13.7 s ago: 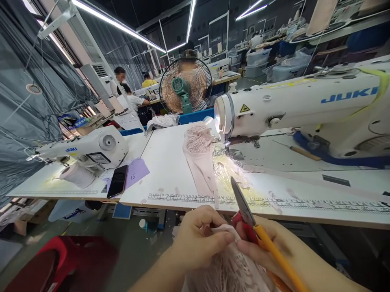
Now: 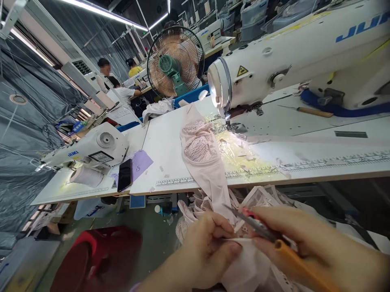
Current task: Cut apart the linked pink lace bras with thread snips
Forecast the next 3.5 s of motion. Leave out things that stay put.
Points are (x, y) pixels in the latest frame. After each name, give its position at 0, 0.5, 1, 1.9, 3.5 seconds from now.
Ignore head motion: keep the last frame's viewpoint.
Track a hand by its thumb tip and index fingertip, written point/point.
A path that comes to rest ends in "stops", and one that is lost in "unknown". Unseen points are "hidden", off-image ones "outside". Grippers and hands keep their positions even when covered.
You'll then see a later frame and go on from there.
red and orange handled scissors: (274, 239) (263, 240) (253, 241) (266, 230) (287, 193)
pink lace bra: (247, 266) (251, 249) (235, 272) (231, 254) (257, 242)
left hand: (238, 244)/(233, 237) (218, 233)/(221, 234) (234, 238)/(232, 243) (177, 237)/(179, 244) (234, 210)/(218, 176)

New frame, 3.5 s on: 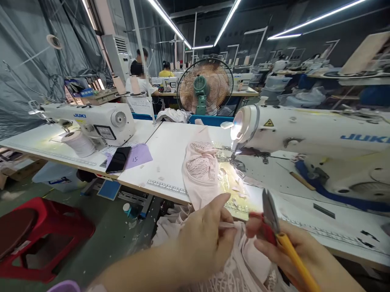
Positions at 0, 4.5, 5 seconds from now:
pink lace bra: (241, 266) (197, 247) (211, 250)
left hand: (228, 231)/(230, 195) (176, 229)/(180, 233) (176, 218)/(180, 221)

